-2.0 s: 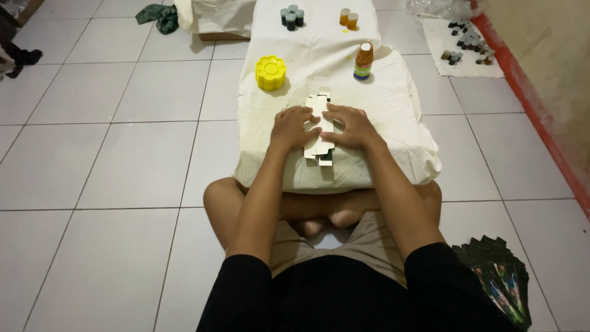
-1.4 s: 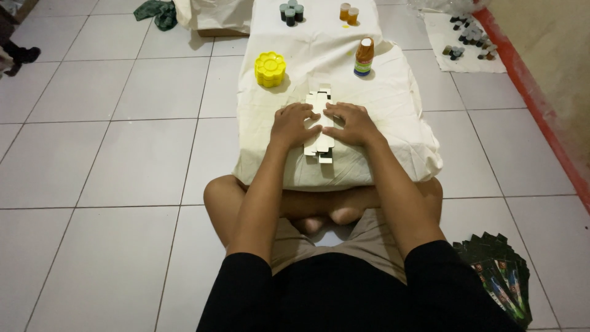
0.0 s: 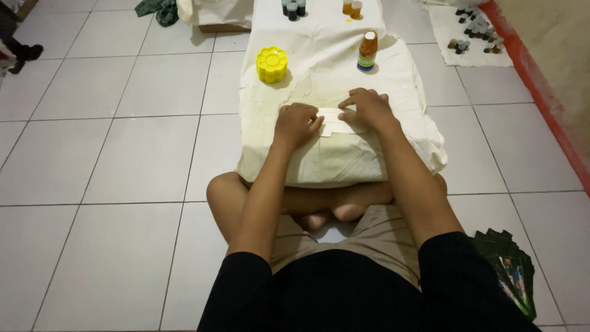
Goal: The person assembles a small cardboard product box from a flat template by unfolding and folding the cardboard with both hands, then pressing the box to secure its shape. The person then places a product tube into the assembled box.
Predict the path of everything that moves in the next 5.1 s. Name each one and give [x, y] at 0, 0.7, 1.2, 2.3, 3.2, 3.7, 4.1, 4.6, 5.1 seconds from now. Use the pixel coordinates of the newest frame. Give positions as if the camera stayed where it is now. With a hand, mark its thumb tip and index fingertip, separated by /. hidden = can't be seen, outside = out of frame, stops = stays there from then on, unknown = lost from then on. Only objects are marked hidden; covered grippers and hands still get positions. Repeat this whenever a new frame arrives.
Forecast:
left hand: [321, 117]/[314, 124] [317, 119]/[317, 114] [319, 142]/[320, 128] [310, 127]/[307, 113] [330, 117]/[325, 104] [322, 111]/[309, 83] [324, 103]/[313, 82] [311, 118]/[304, 78] [314, 118]/[307, 76]
right hand: [341, 116]/[340, 109] [346, 122]/[340, 109] [319, 137]/[320, 120] [359, 136]/[357, 123] [346, 98]/[349, 94] [341, 111]/[333, 91] [333, 127]/[324, 102] [330, 123]/[330, 114] [330, 116]/[329, 97]

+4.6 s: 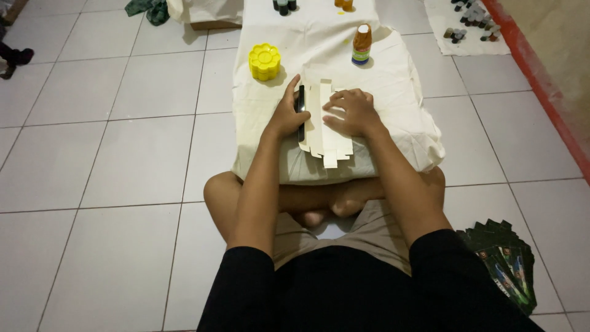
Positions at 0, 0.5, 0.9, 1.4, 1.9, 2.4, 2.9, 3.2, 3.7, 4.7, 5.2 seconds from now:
left hand: [305, 115]/[297, 75] [308, 115]/[300, 73] [305, 115]/[307, 77] [307, 111]/[298, 74] [307, 115]/[307, 77] [311, 115]/[309, 80] [313, 112]/[307, 80] [314, 113]/[306, 80] [312, 114]/[309, 81] [308, 116]/[305, 80] [296, 106]/[294, 77]
right hand: [324, 120]/[324, 111] [324, 113]/[323, 94] [325, 111]/[325, 96] [323, 111]/[334, 92] [337, 104]/[333, 92] [338, 99]/[329, 95] [338, 101]/[333, 96] [332, 101]/[329, 91] [333, 98]/[325, 86] [334, 107]/[329, 98] [343, 97]/[344, 85]

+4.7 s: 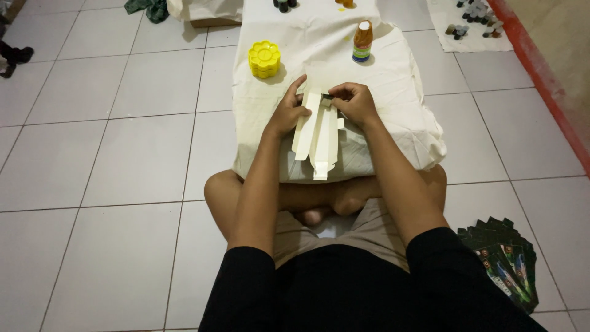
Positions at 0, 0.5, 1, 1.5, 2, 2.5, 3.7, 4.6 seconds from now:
dark printed cardboard box with white inside: [318, 131] [320, 111] [308, 110] [300, 108] [306, 101] [315, 82] [320, 127] [329, 130]
left hand: [308, 113]/[305, 76] [296, 103]/[294, 73] [307, 87]/[318, 95] [310, 94]/[318, 103] [326, 116]/[317, 104] [298, 87]/[275, 72] [313, 96]/[315, 93] [314, 98]/[319, 100]
right hand: [334, 103]/[329, 94] [344, 94]/[344, 81] [331, 105]/[337, 86] [328, 106]/[337, 89] [337, 104]/[342, 89] [343, 112]/[348, 104] [330, 98]/[324, 88] [333, 97]/[330, 86]

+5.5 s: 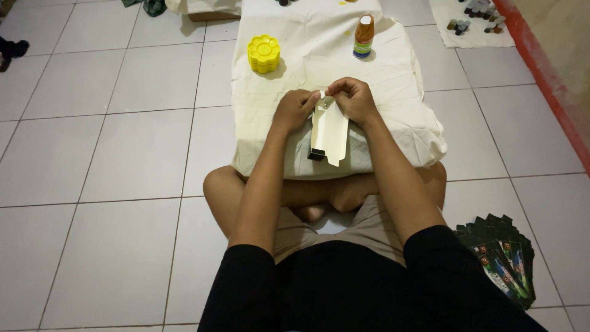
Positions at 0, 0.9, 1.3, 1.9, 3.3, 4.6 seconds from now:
dark printed cardboard box with white inside: [328, 129] [325, 135] [330, 137] [311, 82] [322, 89] [322, 89]
left hand: [317, 94]/[319, 103] [320, 105]/[314, 91] [316, 102]/[315, 107] [274, 87]/[272, 94] [292, 99]/[285, 81] [294, 100]/[289, 86]
right hand: [336, 96]/[327, 89] [326, 103]/[320, 91] [327, 107]/[324, 96] [379, 68]/[356, 69] [357, 91]/[366, 80] [352, 90]/[356, 78]

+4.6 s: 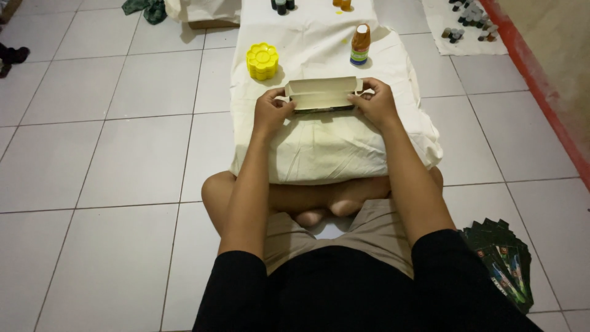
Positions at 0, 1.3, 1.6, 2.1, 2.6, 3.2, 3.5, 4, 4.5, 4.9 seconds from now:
dark printed cardboard box with white inside: [322, 96] [324, 99] [323, 97] [323, 96] [325, 102] [325, 101] [324, 101] [187, 159] [208, 170] [208, 170]
left hand: [295, 106]/[290, 93] [292, 94]/[291, 95] [289, 90]/[289, 94] [300, 103]/[291, 88] [298, 101]/[294, 91] [299, 102]/[296, 97] [296, 106]/[294, 97] [183, 173]/[175, 173] [194, 144]/[173, 139] [293, 115]/[293, 107]
right hand: [351, 97]/[355, 86] [358, 89]/[357, 83] [353, 99]/[356, 84] [353, 100]/[356, 78] [356, 95]/[355, 88] [351, 96]/[351, 92] [355, 94]/[354, 92] [355, 92]/[354, 94] [352, 95]/[351, 97] [350, 97]/[349, 100]

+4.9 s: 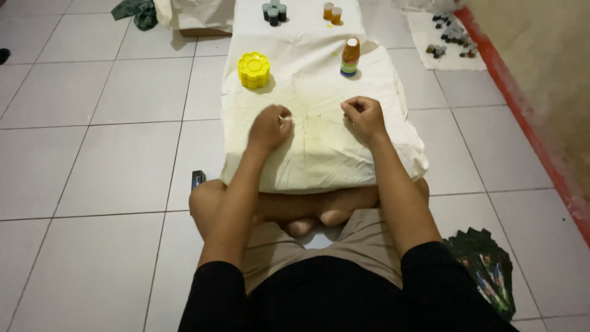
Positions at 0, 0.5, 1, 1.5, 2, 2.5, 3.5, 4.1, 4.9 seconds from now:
flat cardboard box template: hidden hidden hidden hidden [479, 291] [520, 251] [325, 117] [319, 116] [320, 117]
left hand: [287, 124]/[287, 116] [293, 123]/[289, 123] [293, 123]/[290, 125] [292, 124]/[290, 126] [293, 123]/[291, 126] [294, 124]/[291, 126] [291, 121]/[290, 118] [293, 121]/[289, 122] [326, 104]/[299, 100]
right hand: [343, 106]/[342, 109] [445, 169]/[450, 167] [458, 254]/[482, 256] [459, 266]/[480, 266] [468, 280]/[476, 283] [528, 226]/[533, 237] [283, 150]/[293, 123] [327, 131]/[322, 117] [324, 116]/[333, 100]

